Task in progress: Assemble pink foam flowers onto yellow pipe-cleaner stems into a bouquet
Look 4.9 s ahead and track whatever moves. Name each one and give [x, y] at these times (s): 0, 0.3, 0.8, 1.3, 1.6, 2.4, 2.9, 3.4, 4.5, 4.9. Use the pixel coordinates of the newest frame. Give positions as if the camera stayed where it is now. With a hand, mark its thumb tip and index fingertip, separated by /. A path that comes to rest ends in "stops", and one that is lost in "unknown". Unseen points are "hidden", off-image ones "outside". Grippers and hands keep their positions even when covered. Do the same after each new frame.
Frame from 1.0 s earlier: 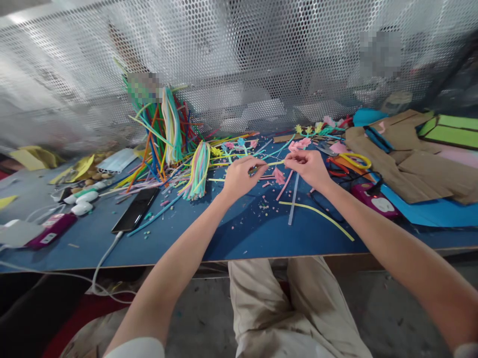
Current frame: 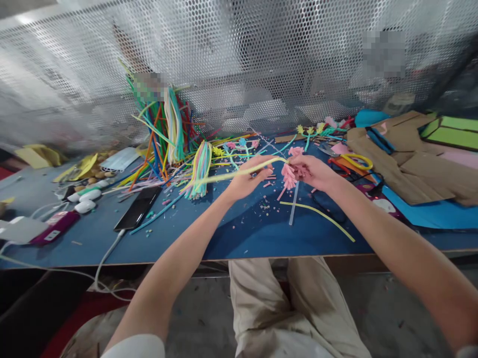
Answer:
pink flower sprig with yellow pipe-cleaner stem: [288, 166] [289, 169] [288, 171] [286, 167] [282, 164] [282, 176] [277, 186] [274, 184] [275, 176] [272, 171]
left hand: [273, 171]/[276, 159] [271, 171]/[274, 174] [287, 192]/[291, 189] [289, 190]/[293, 185] [259, 156]/[259, 158] [258, 161]/[261, 162] [272, 184]/[279, 190] [273, 189]/[267, 195] [274, 183]/[269, 184] [270, 178]/[268, 176]
right hand: [289, 163]/[292, 167] [289, 165]/[292, 169] [286, 161]/[289, 166] [288, 161]/[286, 162] [283, 165]/[282, 167] [282, 173]/[283, 175] [277, 188]/[276, 191] [270, 194]/[274, 195] [278, 168]/[274, 161] [286, 163]/[282, 145]

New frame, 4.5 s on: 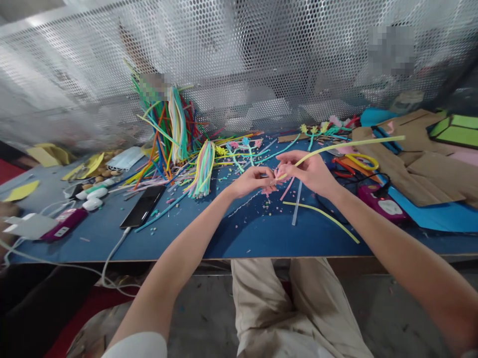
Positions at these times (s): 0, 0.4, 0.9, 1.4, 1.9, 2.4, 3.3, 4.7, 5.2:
pink flower sprig with yellow pipe-cleaner stem: [279, 176] [275, 171] [273, 172] [277, 171] [279, 168] [281, 164] [285, 162] [278, 159] [277, 161]
left hand: [278, 183]/[272, 184] [274, 178]/[271, 176] [275, 173]/[276, 169] [274, 167]/[273, 164] [274, 171]/[276, 169] [275, 171]/[276, 170] [279, 170]/[277, 177] [269, 163]/[272, 162] [266, 167]/[271, 164]
right hand: [282, 168]/[277, 161] [290, 163]/[286, 145] [277, 183]/[270, 175] [275, 181]/[273, 180] [281, 170]/[280, 172] [294, 163]/[287, 166] [286, 171]/[285, 163] [287, 169]/[279, 168] [285, 175]/[284, 175]

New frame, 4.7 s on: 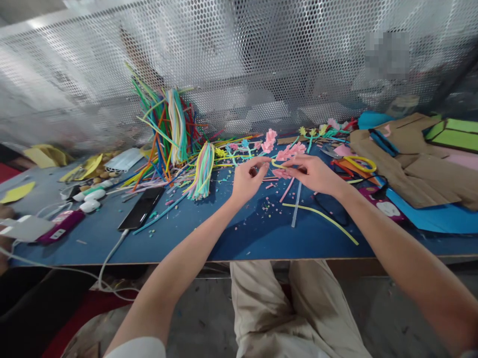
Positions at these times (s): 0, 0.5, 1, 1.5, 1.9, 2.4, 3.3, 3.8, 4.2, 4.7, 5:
pink flower sprig with yellow pipe-cleaner stem: [278, 161] [277, 163] [291, 174] [289, 169] [290, 173] [289, 173] [272, 156] [271, 157] [278, 170] [289, 179] [287, 170]
left hand: [269, 165]/[271, 164] [266, 169]/[271, 166] [281, 178]/[283, 180] [283, 175]/[280, 177] [286, 180]/[281, 182] [286, 179]/[278, 180] [270, 161]/[272, 163] [269, 163]/[268, 167] [277, 175]/[277, 177] [284, 180]/[283, 184] [285, 175]/[283, 181]
right hand: [286, 171]/[279, 170] [284, 177]/[283, 177] [302, 155]/[302, 158] [300, 167]/[285, 161] [292, 177]/[284, 174] [290, 181]/[288, 178] [289, 165]/[283, 166] [289, 167]/[284, 171] [284, 174]/[282, 175] [311, 156]/[302, 161] [330, 135]/[311, 143]

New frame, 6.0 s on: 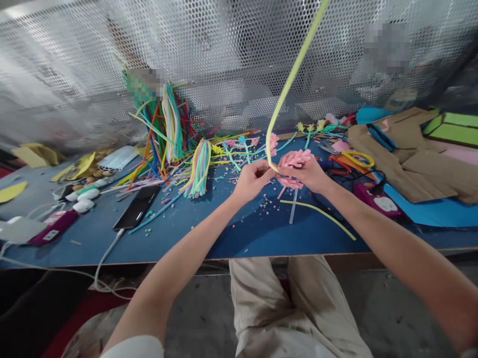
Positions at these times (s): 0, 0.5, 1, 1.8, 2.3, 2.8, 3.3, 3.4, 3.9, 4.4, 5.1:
pink flower sprig with yellow pipe-cleaner stem: [281, 166] [283, 163] [282, 164] [281, 167] [286, 160] [288, 159] [296, 150] [295, 151] [286, 163] [279, 159] [271, 152]
left hand: [279, 171]/[278, 173] [282, 173]/[278, 172] [278, 170]/[277, 175] [265, 175]/[268, 170] [275, 170]/[279, 164] [277, 175]/[280, 163] [247, 152]/[250, 148] [233, 145]/[242, 147] [279, 169]/[278, 167] [273, 165]/[273, 165] [267, 159]/[267, 164]
right hand: [279, 173]/[283, 169] [279, 168]/[282, 170] [280, 169]/[285, 173] [281, 173]/[283, 175] [283, 170]/[289, 169] [282, 169]/[286, 168] [292, 156]/[296, 155] [292, 157]/[294, 157] [282, 169]/[285, 167] [285, 162]/[283, 167] [293, 152]/[286, 159]

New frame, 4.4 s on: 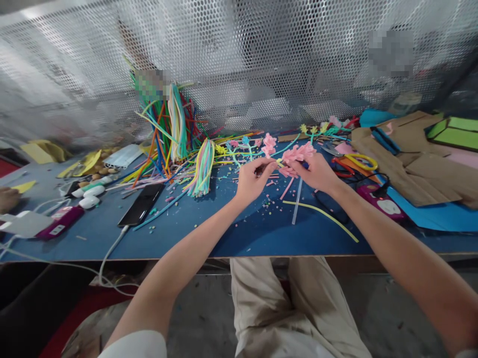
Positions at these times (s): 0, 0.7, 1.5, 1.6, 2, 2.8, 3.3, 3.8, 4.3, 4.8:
pink flower sprig with yellow pipe-cleaner stem: [283, 160] [275, 153] [284, 163] [281, 160] [284, 162] [287, 167] [285, 163] [287, 162] [287, 163] [285, 167]
left hand: [277, 165]/[277, 166] [271, 159]/[271, 164] [279, 169]/[281, 172] [275, 165]/[277, 171] [280, 168]/[279, 174] [285, 177]/[281, 174] [280, 170]/[276, 172] [275, 171]/[275, 169] [275, 172]/[274, 172] [273, 171]/[271, 174]
right hand: [288, 163]/[286, 167] [297, 153]/[290, 159] unknown

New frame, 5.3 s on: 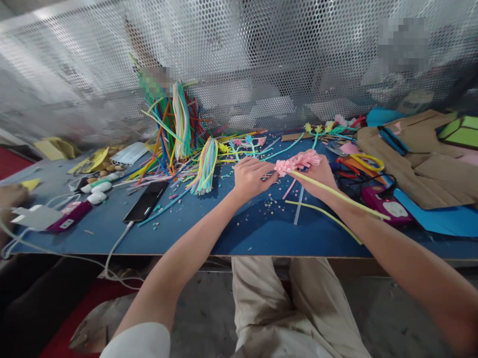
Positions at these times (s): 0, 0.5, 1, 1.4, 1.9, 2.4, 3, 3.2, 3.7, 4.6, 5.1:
pink flower sprig with yellow pipe-cleaner stem: [289, 166] [287, 166] [289, 158] [289, 159] [291, 164] [296, 158] [297, 160] [298, 159] [297, 160] [268, 144] [273, 147]
left hand: [277, 172]/[273, 174] [278, 166]/[274, 180] [281, 169]/[280, 161] [269, 171]/[284, 164] [280, 174]/[281, 172] [275, 163]/[280, 160] [287, 176]/[289, 176] [285, 171]/[288, 176] [283, 173]/[285, 175] [262, 150]/[262, 156] [269, 153]/[269, 160]
right hand: [283, 168]/[294, 169] [284, 172]/[287, 174] [288, 162]/[292, 168] [287, 164]/[292, 170] [285, 173]/[288, 173] [291, 165]/[294, 168] [296, 165]/[304, 163] [293, 170]/[297, 162] [290, 170]/[294, 167] [289, 172]/[289, 165] [290, 159]/[283, 150]

